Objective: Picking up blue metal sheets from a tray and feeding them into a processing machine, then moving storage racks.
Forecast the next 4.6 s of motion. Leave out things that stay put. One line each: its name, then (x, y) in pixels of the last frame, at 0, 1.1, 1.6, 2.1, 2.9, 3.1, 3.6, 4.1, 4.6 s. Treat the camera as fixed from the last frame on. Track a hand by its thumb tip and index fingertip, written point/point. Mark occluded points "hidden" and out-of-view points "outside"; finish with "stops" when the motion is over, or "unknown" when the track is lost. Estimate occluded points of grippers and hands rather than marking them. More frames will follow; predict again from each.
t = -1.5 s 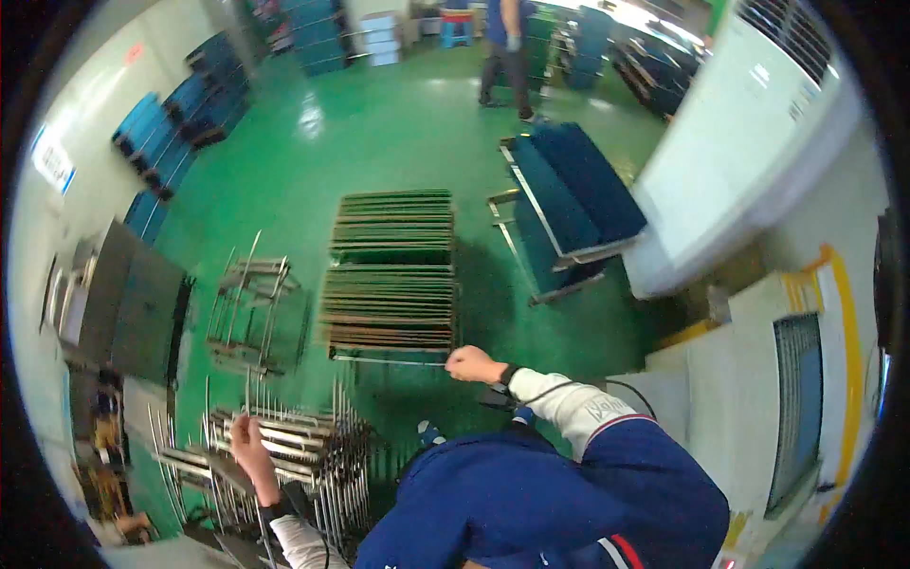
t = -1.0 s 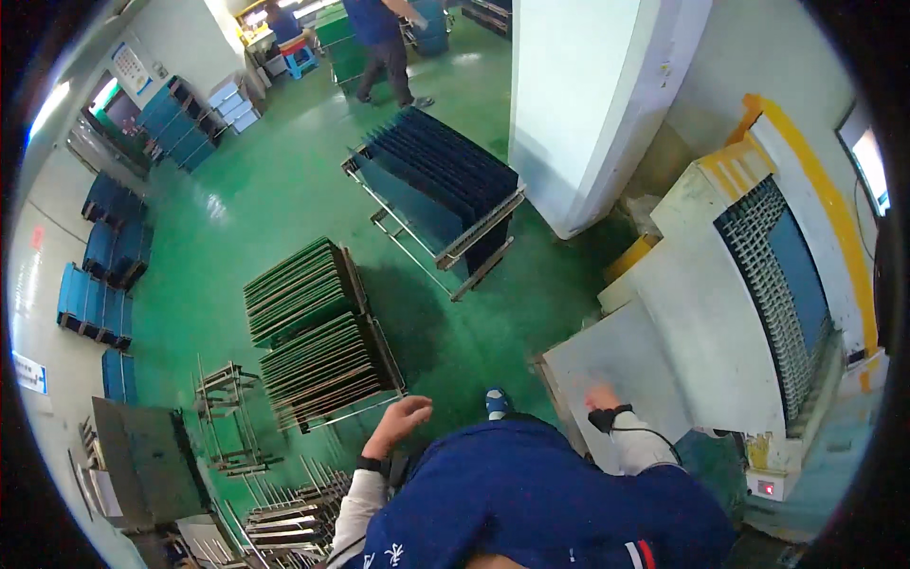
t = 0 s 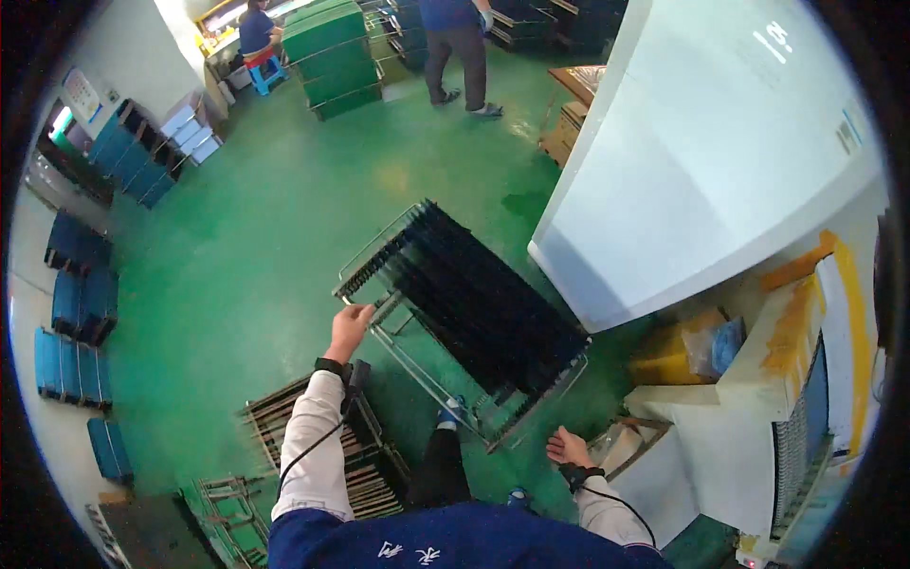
metal rack of blue sheets: (462, 313) (459, 345) (491, 395) (622, 480) (666, 502) stops
blue metal sheet: hidden hidden hidden hidden hidden hidden (659, 532) (686, 551) (769, 486)
left hand: (371, 309)/(365, 310) (353, 278)/(349, 293) (332, 320)/(332, 342) (515, 399)/(509, 416) (640, 433)/(632, 436) (647, 441)/(641, 436) (606, 438)/(599, 442) (550, 449)/(545, 449) (553, 446)/(550, 450)
right hand: (562, 429)/(552, 436) (570, 409)/(573, 406) (613, 435)/(599, 445) (684, 525)/(670, 523) (691, 561)/(678, 560) (693, 564)/(683, 564) (648, 550)/(652, 547) (691, 559)/(691, 558) (765, 538)/(764, 535)

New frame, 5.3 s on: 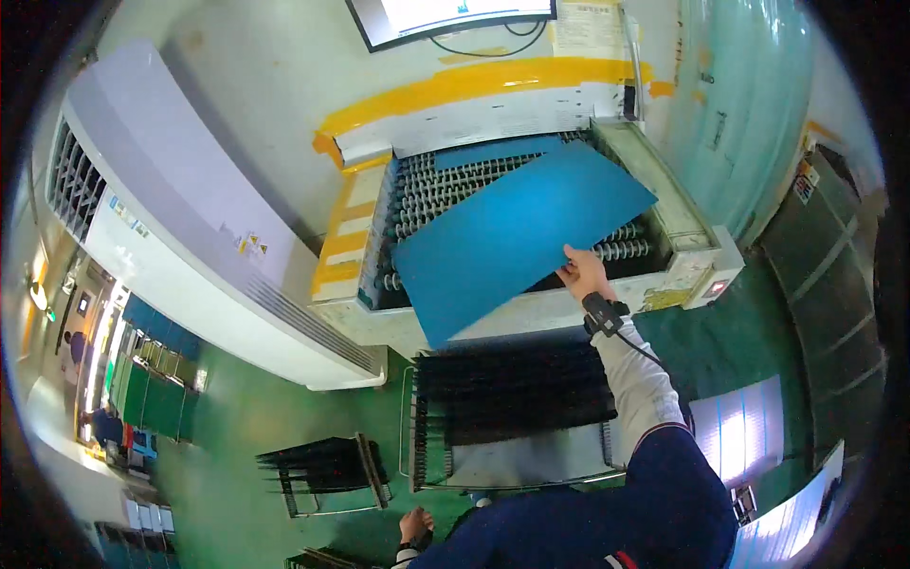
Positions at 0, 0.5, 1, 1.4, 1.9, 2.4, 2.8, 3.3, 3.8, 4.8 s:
blue metal sheet: (519, 235) (502, 221) (501, 206) (489, 167) stops
blue metal sheet: hidden hidden hidden hidden (521, 422) (512, 427) (484, 428) (529, 293) (510, 268) (506, 262)
left hand: (411, 510)/(420, 511) (421, 522)/(426, 528) (427, 526)/(434, 531) (442, 533)/(448, 535) (438, 505)/(441, 508) (430, 527)/(434, 530) (435, 511)/(439, 513) (440, 507)/(445, 510) stops
right hand: (556, 260)/(559, 257) (525, 249)/(520, 257) (494, 265)/(490, 244) (498, 246)/(497, 225) (525, 439)/(518, 427) (532, 442)/(536, 439) (548, 410)/(554, 401) (599, 306)/(593, 300) (542, 302)/(541, 306) (527, 294)/(521, 305)

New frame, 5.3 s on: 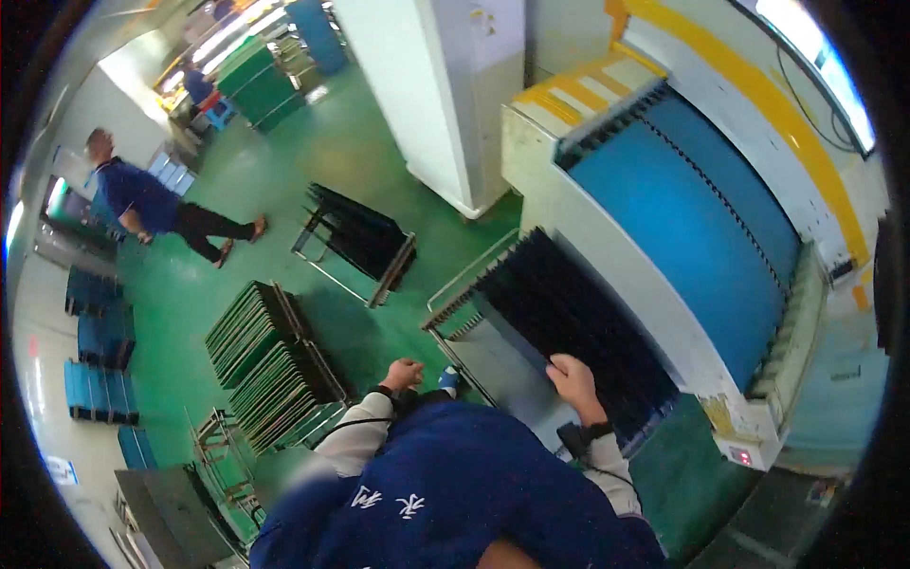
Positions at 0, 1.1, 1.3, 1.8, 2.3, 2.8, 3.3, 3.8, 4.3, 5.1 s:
blue metal sheet: (547, 358) (514, 344) (521, 346) (542, 356) (549, 367) (552, 372) (557, 384) (707, 315) (680, 308) (675, 278)
left hand: (422, 365)/(422, 369) (408, 358)/(408, 363) (379, 294)/(378, 299) (101, 489)/(141, 564) outside unknown
right hand: (552, 369)/(556, 359) (568, 369)/(579, 362) (573, 370)/(582, 364) (561, 374)/(569, 373) (548, 379)/(555, 381) (545, 385)/(553, 384) (573, 397)/(584, 391) (656, 393)/(665, 381) (651, 344)/(645, 341) (639, 319)/(630, 318)

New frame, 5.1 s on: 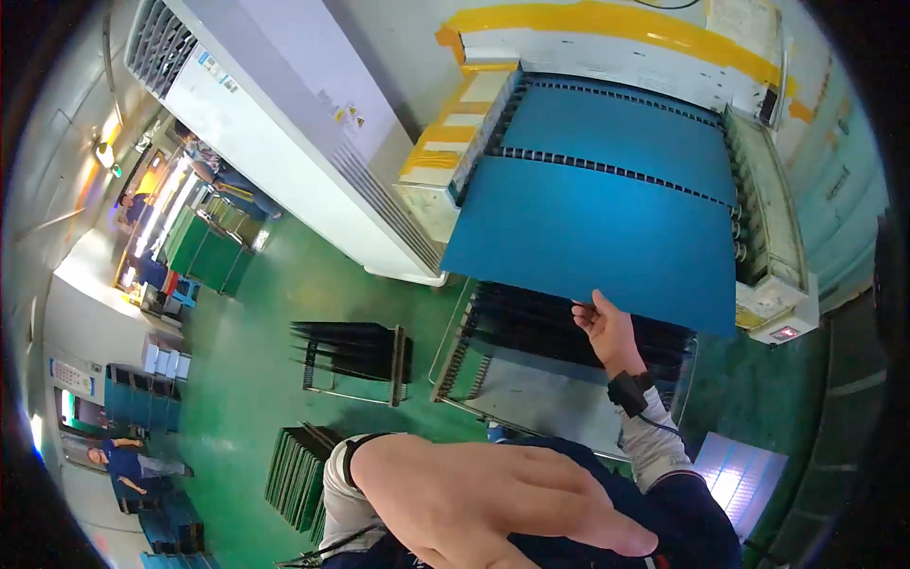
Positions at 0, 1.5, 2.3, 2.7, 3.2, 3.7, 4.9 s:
blue metal sheet: (597, 239) (590, 218) (539, 231) stops
blue metal sheet: (547, 358) (547, 358) (547, 358) (524, 365) (526, 352) stops
left hand: outside outside (393, 362)/(396, 364) (413, 385)/(416, 393) (441, 438)/(440, 440) (450, 432)/(449, 435) (455, 436)/(456, 440)
right hand: (601, 290)/(593, 294) (612, 263)/(603, 269) (558, 342)/(557, 338) (564, 371)/(567, 362) (581, 358)/(587, 352) (578, 357)/(584, 349) (575, 364)/(582, 356)

